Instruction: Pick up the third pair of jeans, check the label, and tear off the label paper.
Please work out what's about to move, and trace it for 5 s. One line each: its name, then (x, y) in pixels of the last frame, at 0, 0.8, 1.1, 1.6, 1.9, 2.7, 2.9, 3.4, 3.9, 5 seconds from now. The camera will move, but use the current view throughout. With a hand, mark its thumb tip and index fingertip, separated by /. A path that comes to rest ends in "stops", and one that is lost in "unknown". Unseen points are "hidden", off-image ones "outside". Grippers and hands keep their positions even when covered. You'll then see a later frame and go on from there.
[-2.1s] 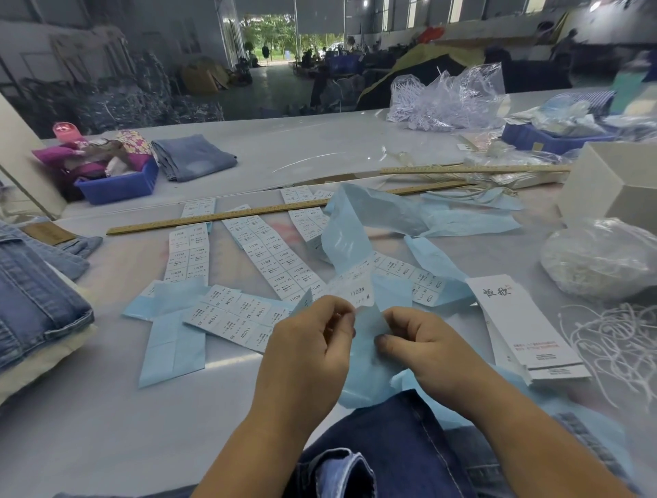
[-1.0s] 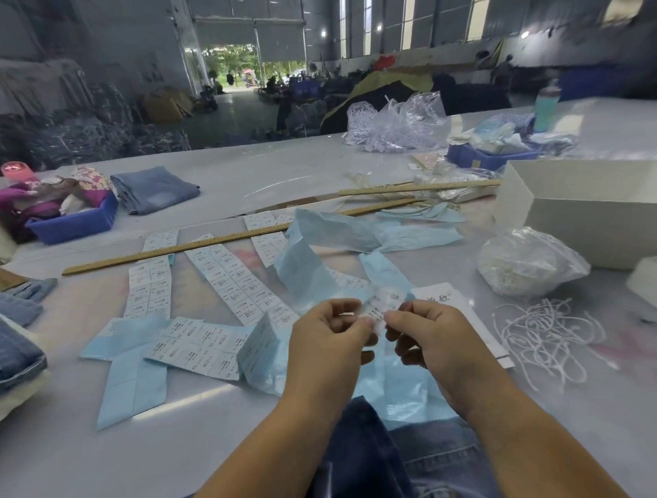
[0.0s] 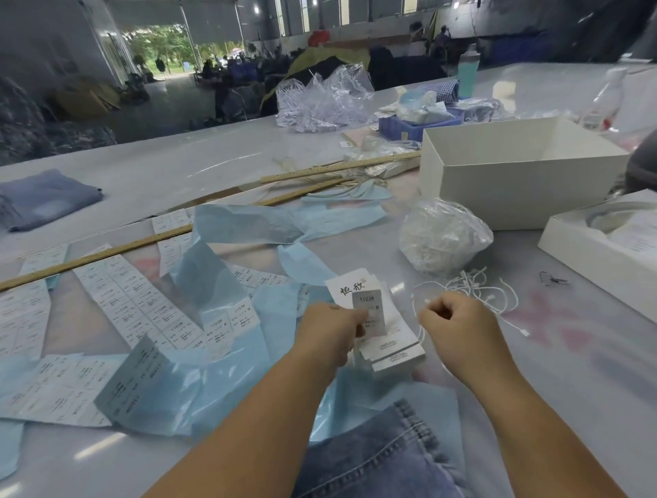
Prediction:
small white size sticker: (370, 311) (373, 324) (359, 322) (381, 325) (375, 327) (375, 337) (370, 328) (325, 407) outside hidden
white hang tag with calligraphy: (372, 313) (374, 316) (363, 317) (386, 316) (379, 317) (379, 324) (375, 314) (332, 392) hidden hidden
white tag string: hidden hidden hidden hidden hidden (437, 305) (434, 302) (399, 368) hidden hidden
dark blue jeans: (198, 464) (198, 464) (198, 464) (198, 464) (198, 464) (198, 464) (198, 464) (198, 464) (198, 464) outside
left hand: (362, 315)/(364, 322) (373, 318)/(352, 329) (353, 313)/(347, 318) (375, 296)/(377, 306) (364, 297)/(374, 304) (365, 305)/(373, 313) (362, 302)/(367, 302) (327, 351)/(288, 272) unknown
right hand: (426, 313)/(430, 329) (433, 321)/(424, 333) (430, 320)/(426, 338) (409, 310)/(411, 334) (420, 330)/(424, 325) (426, 317)/(431, 324) (436, 306)/(439, 315) (420, 400)/(417, 376) outside outside

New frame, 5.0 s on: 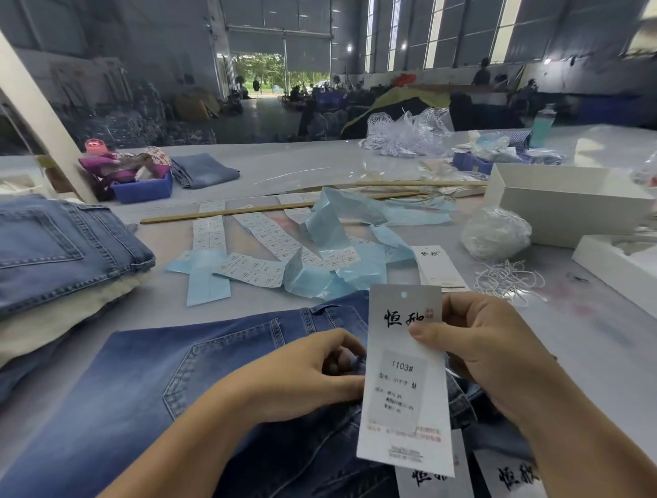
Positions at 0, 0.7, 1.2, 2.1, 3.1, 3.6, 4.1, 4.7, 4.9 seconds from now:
small white size sticker: (398, 391) (371, 404) (382, 414) (369, 427) (382, 455) (390, 452) (396, 454) (392, 457) (412, 469)
white hang tag with calligraphy: (406, 378) (370, 388) (381, 397) (370, 409) (382, 430) (391, 426) (398, 427) (394, 431) (410, 441)
white tag string: hidden hidden hidden (379, 318) (403, 352) (398, 354) (416, 352) (424, 360) (417, 364)
left hand: (380, 383)/(376, 361) (346, 322)/(353, 303) (365, 313)/(354, 322) (352, 318)/(360, 329) (375, 349)/(382, 360) (398, 350)/(401, 341) (399, 355)/(410, 338) (371, 355)/(402, 345) (401, 367)/(403, 350)
right hand: (407, 330)/(406, 323) (362, 339)/(361, 334) (394, 293)/(397, 303) (401, 325)/(396, 335) (433, 296)/(431, 279) (391, 345)/(385, 345) (405, 358)/(405, 351) (409, 362)/(404, 344) (399, 365)/(398, 342)

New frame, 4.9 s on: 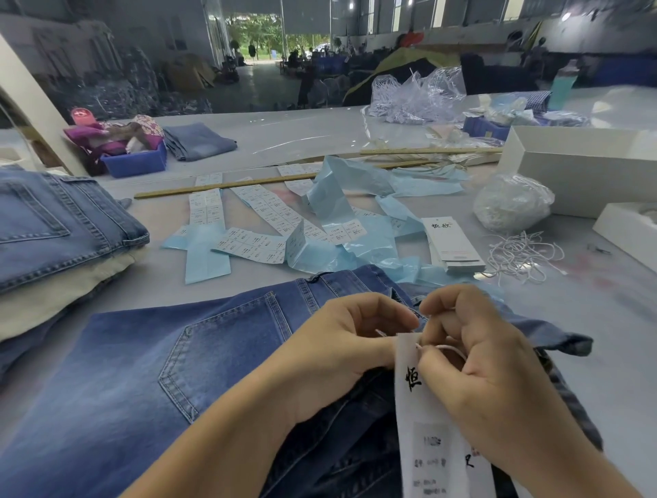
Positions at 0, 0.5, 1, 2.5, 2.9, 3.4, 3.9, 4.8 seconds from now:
small white size sticker: (432, 462) (469, 469) (456, 471) (404, 426) (417, 428) (447, 431) (446, 429) (427, 419)
white hang tag with calligraphy: (429, 431) (458, 435) (452, 440) (409, 403) (419, 405) (440, 406) (436, 408) (422, 398)
white tag string: (436, 347) (405, 330) (422, 337) (437, 322) (418, 296) (391, 314) (403, 290) (398, 289)
left hand: (419, 350)/(421, 331) (416, 334)/(411, 324) (424, 340)/(413, 340) (399, 286)/(414, 293) (400, 285)/(410, 295) (379, 289)/(394, 299) (391, 295)/(401, 295) (399, 296)/(401, 301)
right hand: (415, 348)/(416, 324) (407, 329)/(411, 343) (421, 345)/(426, 362) (499, 371)/(455, 337) (422, 322)/(401, 296) (412, 312)/(413, 309) (422, 303)/(406, 299) (409, 309)/(395, 297)

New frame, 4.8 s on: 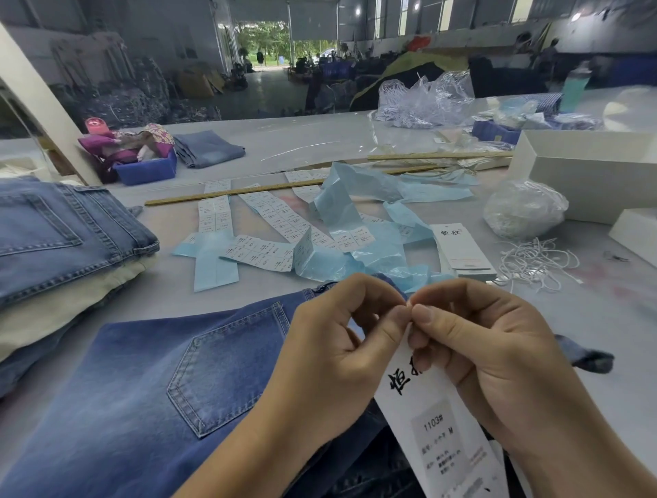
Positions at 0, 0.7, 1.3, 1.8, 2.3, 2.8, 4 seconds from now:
small white size sticker: (440, 444) (464, 442) (467, 444) (467, 444) (469, 446) (477, 447) (481, 450)
white hang tag with calligraphy: (435, 421) (451, 418) (451, 420) (447, 419) (450, 420) (454, 421) (458, 423)
white tag string: (409, 305) (409, 307) (410, 313) (407, 319) (408, 322) (408, 330) (415, 323)
left hand: (409, 312)/(412, 318) (402, 313)/(406, 317) (405, 312)/(417, 309) (403, 314)/(407, 326) (405, 320)/(406, 333) (408, 324)/(407, 342) (423, 329)/(413, 323)
right hand: (421, 328)/(405, 313) (418, 319)/(412, 299) (411, 316)/(409, 304) (401, 323)/(406, 318) (411, 323)/(415, 309) (412, 330)/(412, 319) (426, 328)/(429, 320)

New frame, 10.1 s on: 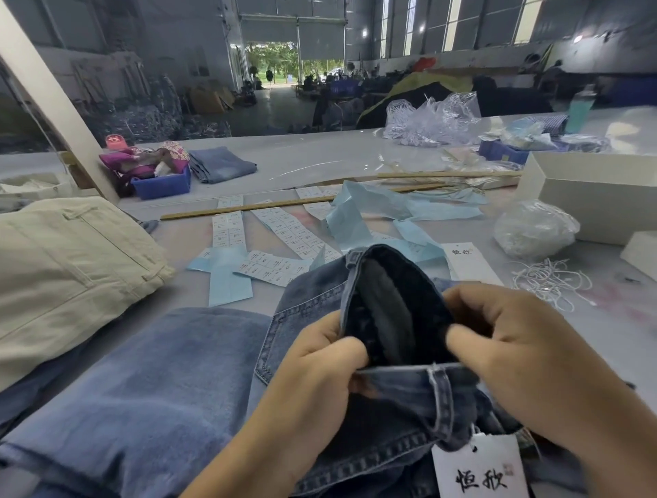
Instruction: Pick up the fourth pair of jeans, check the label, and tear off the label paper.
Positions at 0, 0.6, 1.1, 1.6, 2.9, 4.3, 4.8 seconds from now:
faded blue jeans: (277, 382) (277, 383) (323, 406) (278, 371) (233, 306) (305, 384) (343, 414)
left hand: (365, 363)/(376, 359) (388, 336)/(375, 317) (349, 304)/(365, 318) (443, 423)/(411, 293) (253, 251)/(247, 225) (230, 484)/(244, 452) (420, 276)/(410, 303)
right hand: (435, 331)/(419, 334) (423, 336)/(427, 290) (423, 393)/(437, 281) (375, 297)/(411, 247) (183, 389)/(242, 233) (452, 280)/(449, 298) (416, 407)/(436, 376)

